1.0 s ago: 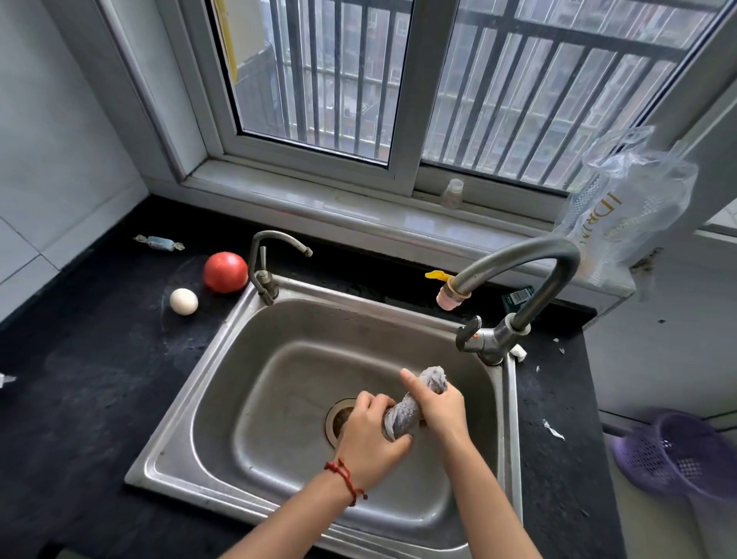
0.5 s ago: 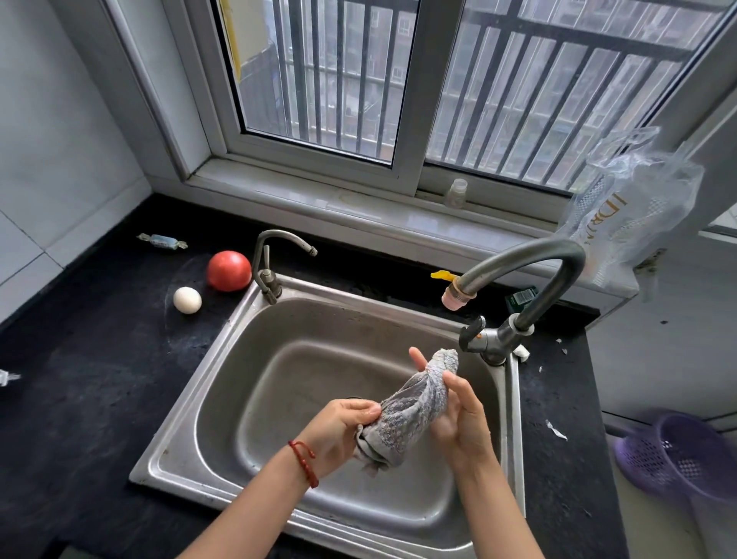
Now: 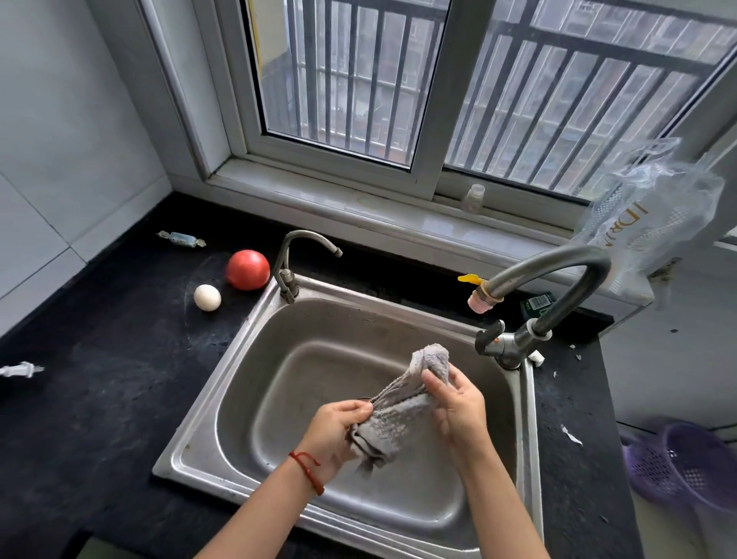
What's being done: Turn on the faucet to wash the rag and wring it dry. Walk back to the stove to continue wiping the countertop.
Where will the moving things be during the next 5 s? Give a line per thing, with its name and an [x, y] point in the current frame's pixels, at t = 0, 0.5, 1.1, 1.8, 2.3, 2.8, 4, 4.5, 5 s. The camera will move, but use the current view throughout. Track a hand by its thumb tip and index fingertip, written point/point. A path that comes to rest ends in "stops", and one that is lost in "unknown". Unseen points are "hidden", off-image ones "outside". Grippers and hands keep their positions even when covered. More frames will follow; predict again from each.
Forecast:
grey cleaning rag: [398, 409] [373, 428] [380, 484] [382, 501] outside outside hidden hidden hidden
left hand: [375, 413]/[380, 414] [384, 403]/[378, 391] [341, 431]/[354, 433] [334, 481]/[361, 450] outside outside unknown
right hand: [417, 372]/[419, 360] [372, 370]/[370, 376] [383, 464]/[373, 444] [425, 463]/[409, 508] outside outside unknown

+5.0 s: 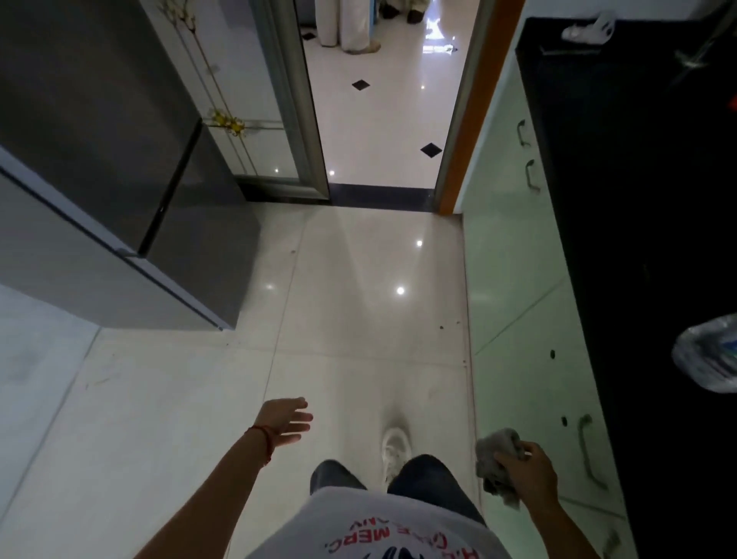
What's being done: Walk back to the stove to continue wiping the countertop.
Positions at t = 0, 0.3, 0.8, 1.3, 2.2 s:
grey cleaning rag: [499, 464] [478, 341] [480, 273] [511, 291] [683, 188]
left hand: [305, 403]/[309, 411] [305, 320]/[310, 327] [369, 194]/[370, 198] [471, 192]/[470, 194] [573, 167]/[578, 173]
right hand: [495, 454]/[511, 450] [477, 333]/[488, 328] [482, 264]/[496, 270] [515, 286]/[527, 296] [677, 186]/[709, 191]

